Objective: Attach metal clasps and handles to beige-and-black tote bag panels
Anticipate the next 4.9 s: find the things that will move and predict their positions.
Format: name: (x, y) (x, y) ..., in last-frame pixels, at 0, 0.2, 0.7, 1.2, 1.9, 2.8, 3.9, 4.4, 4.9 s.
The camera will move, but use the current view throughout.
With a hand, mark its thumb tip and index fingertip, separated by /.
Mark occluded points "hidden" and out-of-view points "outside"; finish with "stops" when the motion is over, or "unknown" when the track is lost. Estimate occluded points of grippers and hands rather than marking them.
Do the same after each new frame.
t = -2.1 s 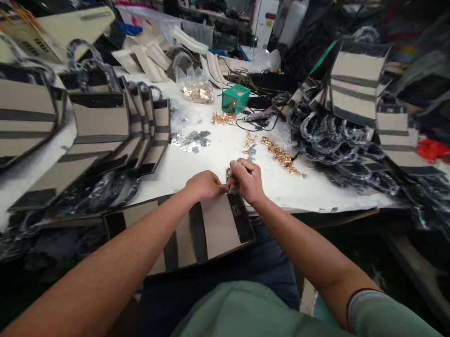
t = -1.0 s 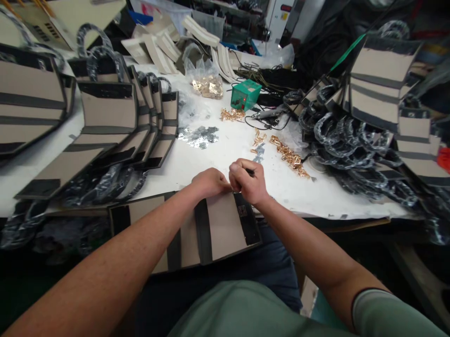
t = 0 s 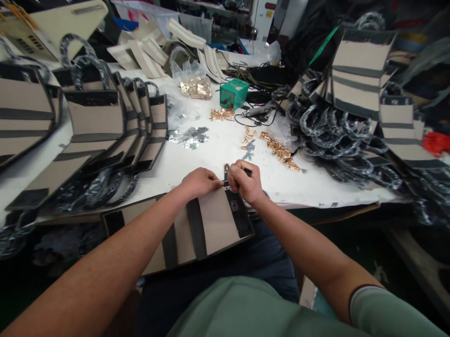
beige-and-black tote bag panel: (184, 231) (185, 232) (184, 227) (183, 226) (183, 221) (180, 222) (178, 224) (182, 222) (181, 228)
small dark-handled hand tool: (242, 173) (244, 173) (244, 172) (244, 171) (249, 197) (247, 201) (253, 189) (250, 194) (238, 200)
left hand: (223, 184)/(216, 189) (221, 184)/(216, 178) (243, 244)/(241, 211) (236, 248)/(241, 212) (234, 244)/(240, 214) (231, 246)/(238, 217) stops
right hand: (231, 165)/(237, 181) (233, 165)/(238, 180) (230, 166)/(237, 180) (228, 165)/(235, 179) (239, 204)/(242, 203) (240, 206)/(239, 205) (238, 194)/(243, 197) (266, 169)/(263, 182) (218, 199)/(230, 209)

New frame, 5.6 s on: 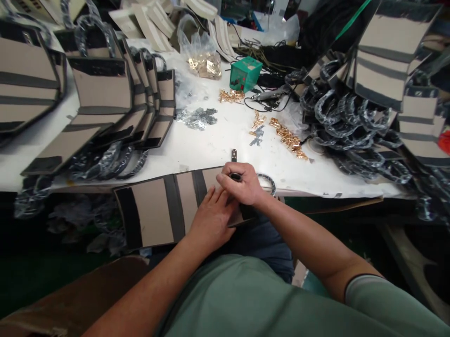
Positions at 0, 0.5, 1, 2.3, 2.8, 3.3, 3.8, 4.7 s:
beige-and-black tote bag panel: (187, 206) (188, 202) (188, 204) (320, 322) (269, 212) (271, 202) (273, 198) (273, 196)
small dark-handled hand tool: (236, 178) (251, 176) (271, 250) (373, 276) (295, 186) (258, 143) (253, 172) (241, 169)
left hand: (235, 221)/(241, 199) (233, 222)/(240, 197) (233, 220)/(240, 199) (284, 313)/(282, 309) (230, 205)/(229, 205) (233, 192)/(233, 195) stops
right hand: (220, 175)/(233, 186) (238, 170)/(244, 182) (254, 213)/(253, 226) (361, 157)/(400, 175) (231, 183)/(228, 172) (234, 145)/(243, 154) (270, 149)/(265, 163) (234, 158)/(240, 170)

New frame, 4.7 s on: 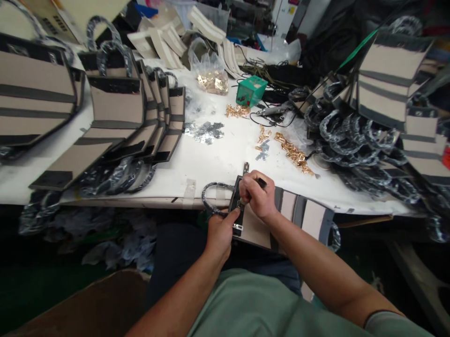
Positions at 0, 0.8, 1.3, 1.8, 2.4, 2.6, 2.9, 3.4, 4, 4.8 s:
beige-and-black tote bag panel: (283, 215) (284, 227) (285, 220) (284, 231) (279, 241) (278, 239) (277, 239) (273, 233) (274, 230) (267, 229)
small dark-handled hand tool: (252, 189) (248, 189) (257, 187) (271, 182) (255, 201) (254, 204) (254, 198) (255, 190) (252, 188) (250, 201)
left hand: (241, 209)/(241, 212) (241, 211)/(240, 212) (242, 210)/(241, 213) (244, 219)/(242, 217) (242, 232)/(239, 225) (241, 229)/(237, 223) (241, 233)/(240, 228) (234, 214)/(233, 216) (232, 215)/(231, 197) (236, 206)/(240, 184)
right hand: (245, 178)/(251, 190) (237, 181)/(245, 194) (248, 182)/(254, 193) (257, 184)/(259, 188) (246, 204)/(243, 194) (246, 204)/(243, 194) (246, 201)/(244, 193) (248, 193)/(248, 186) (247, 192)/(247, 186) (248, 205)/(246, 192)

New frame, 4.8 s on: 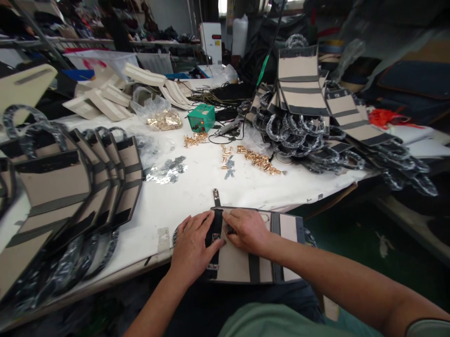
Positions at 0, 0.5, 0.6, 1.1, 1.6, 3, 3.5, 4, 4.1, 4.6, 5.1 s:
small dark-handled hand tool: (231, 227) (228, 227) (229, 227) (230, 174) (233, 173) (218, 200) (219, 200) (222, 206) (221, 206) (222, 210) (223, 209)
small silver backing plate: hidden hidden hidden hidden (229, 168) hidden hidden hidden hidden (213, 214) (215, 216)
left hand: (218, 238)/(215, 214) (218, 238)/(218, 216) (218, 238)/(218, 215) (220, 242)/(215, 217) (221, 243)/(216, 217) (222, 244)/(216, 218) (222, 244)/(216, 218) (222, 244)/(215, 215) (221, 239)/(214, 215) (215, 225)/(208, 224) (215, 220)/(205, 225)
right hand: (230, 233)/(224, 219) (227, 237)/(222, 221) (228, 231)/(224, 221) (225, 180)/(226, 175) (234, 181)/(232, 180) (215, 216)/(215, 214) (216, 217)/(216, 215) (220, 215)/(215, 215) (221, 215)/(216, 215) stops

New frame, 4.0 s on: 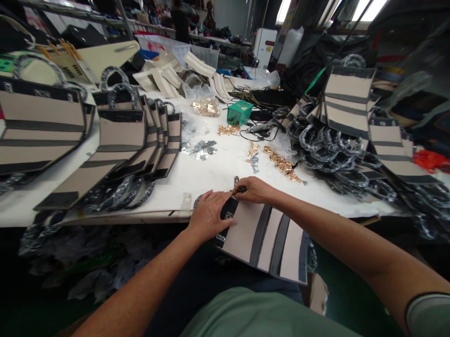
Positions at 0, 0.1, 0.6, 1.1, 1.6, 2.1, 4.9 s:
beige-and-black tote bag panel: (263, 236) (262, 236) (264, 239) (265, 238) (261, 236) (257, 234) (252, 237)
small dark-handled hand tool: (242, 189) (241, 189) (241, 192) (242, 192) (259, 191) (247, 191) (238, 188)
left hand: (234, 220)/(234, 194) (234, 216)/(234, 194) (232, 203)/(225, 201) (233, 198)/(223, 200) (234, 198)/(224, 198) stops
right hand: (239, 196)/(233, 195) (239, 197)/(234, 195) (237, 200)/(236, 197) (237, 199)/(236, 197) (270, 169)/(267, 182) (257, 180)/(256, 194) (224, 184)/(234, 198)

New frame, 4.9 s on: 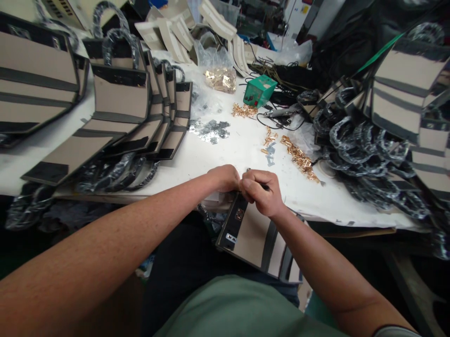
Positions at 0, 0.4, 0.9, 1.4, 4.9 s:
small dark-handled hand tool: (259, 186) (266, 186) (273, 177) (269, 176) hidden
right hand: (243, 179)/(252, 197) (262, 177)/(264, 196) (263, 164)/(265, 183) (259, 165)/(263, 183) unknown

